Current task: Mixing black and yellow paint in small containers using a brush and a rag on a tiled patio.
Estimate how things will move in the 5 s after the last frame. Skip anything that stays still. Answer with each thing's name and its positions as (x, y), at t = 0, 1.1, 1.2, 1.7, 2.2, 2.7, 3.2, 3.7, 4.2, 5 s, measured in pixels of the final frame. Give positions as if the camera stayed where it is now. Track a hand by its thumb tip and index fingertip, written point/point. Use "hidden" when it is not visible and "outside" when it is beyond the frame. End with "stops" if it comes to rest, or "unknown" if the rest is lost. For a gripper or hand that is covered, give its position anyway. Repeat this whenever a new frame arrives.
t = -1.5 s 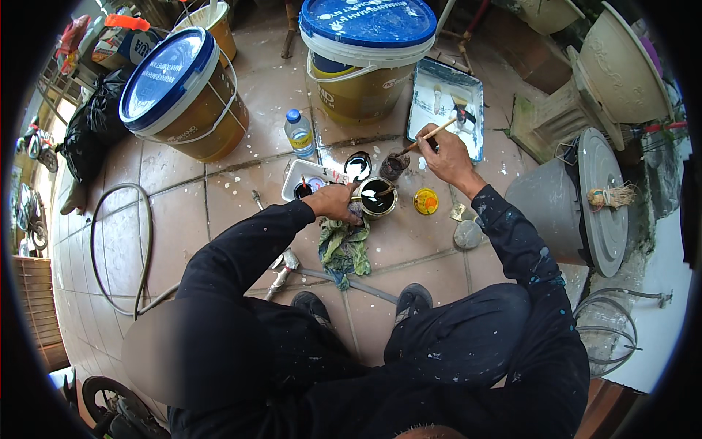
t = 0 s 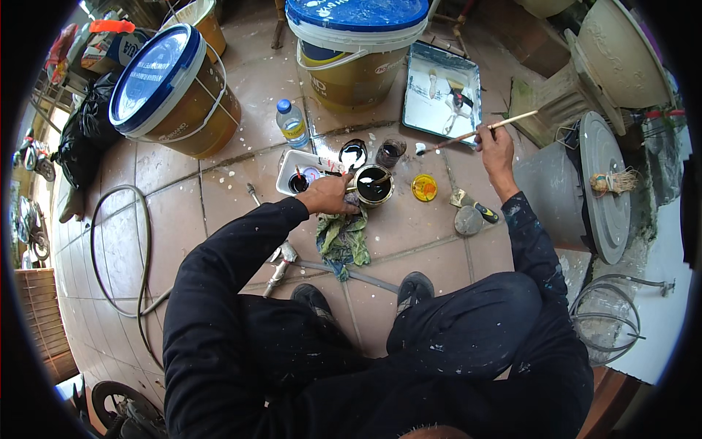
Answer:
long wooden-handled paintbrush: (477, 132) (453, 207) (453, 210) (438, 155) (399, 156) (399, 154) (383, 145) (385, 172) stops
right hand: (480, 125)/(477, 131) (452, 208)/(452, 203) (451, 211)/(451, 207) (433, 154)/(432, 155) (390, 169)/(394, 165) (391, 162)/(394, 157) (387, 154)/(395, 159) (381, 178)/(382, 176) stops

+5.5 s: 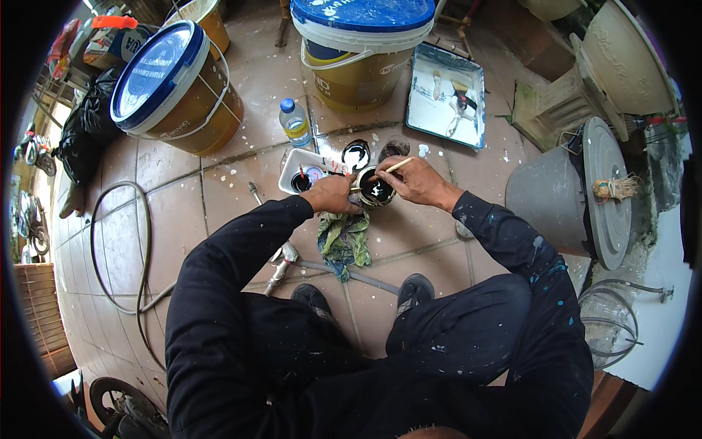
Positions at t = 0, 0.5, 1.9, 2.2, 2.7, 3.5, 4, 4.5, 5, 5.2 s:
long wooden-handled paintbrush: (389, 169) (389, 173) (386, 183) (384, 180) (384, 179) (396, 167) (395, 173) (392, 180) (387, 184) (392, 186)
right hand: (383, 177)/(384, 175) (384, 182)/(382, 180) (384, 188)/(383, 184) (380, 185)/(380, 180) (382, 183)/(383, 180) (390, 175)/(387, 169) (392, 178)/(389, 173) (390, 190)/(385, 188) (380, 190)/(375, 186) (390, 190)/(385, 188)

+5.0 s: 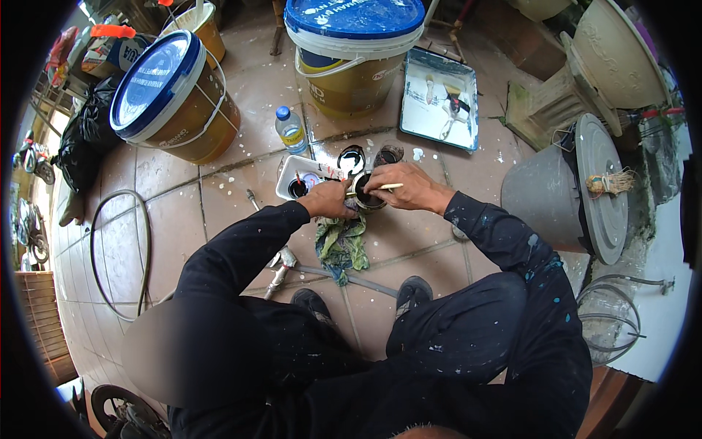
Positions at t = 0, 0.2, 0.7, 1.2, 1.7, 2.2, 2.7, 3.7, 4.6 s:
right hand: (376, 194)/(371, 190) (386, 194)/(381, 192) (378, 195)/(373, 192) (382, 192)/(377, 190) (390, 192)/(385, 190) (380, 197)/(372, 195) (380, 187)/(375, 184) (383, 186)/(376, 181) (383, 195)/(378, 193)

